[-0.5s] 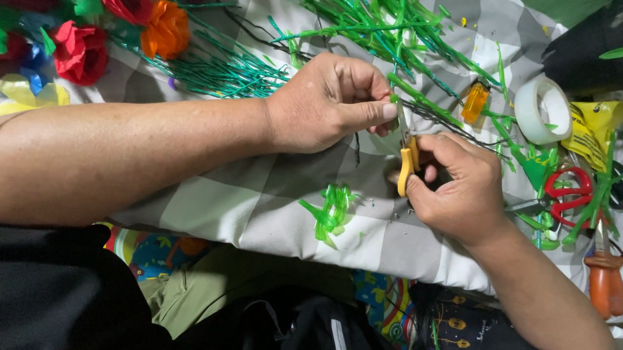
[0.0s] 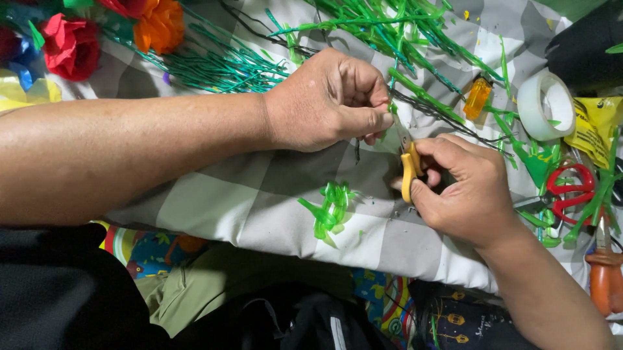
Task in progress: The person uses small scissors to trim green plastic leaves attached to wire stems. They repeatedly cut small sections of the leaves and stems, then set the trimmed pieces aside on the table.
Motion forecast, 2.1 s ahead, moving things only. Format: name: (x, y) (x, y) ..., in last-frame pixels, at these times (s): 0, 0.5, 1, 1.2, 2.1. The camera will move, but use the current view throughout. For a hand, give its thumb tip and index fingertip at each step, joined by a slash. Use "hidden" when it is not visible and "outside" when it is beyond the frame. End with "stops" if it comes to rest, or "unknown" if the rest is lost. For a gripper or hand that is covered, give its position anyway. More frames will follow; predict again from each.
small yellow-handled scissors: (409, 157) (411, 165) (411, 161) (412, 162) (422, 162)
left hand: (394, 119)/(377, 124) (383, 129)/(369, 132) (392, 117)/(381, 123) stops
right hand: (415, 173)/(409, 156) (406, 182)/(406, 160) (407, 177)/(408, 162) (404, 191)/(407, 164) (420, 187)/(409, 165)

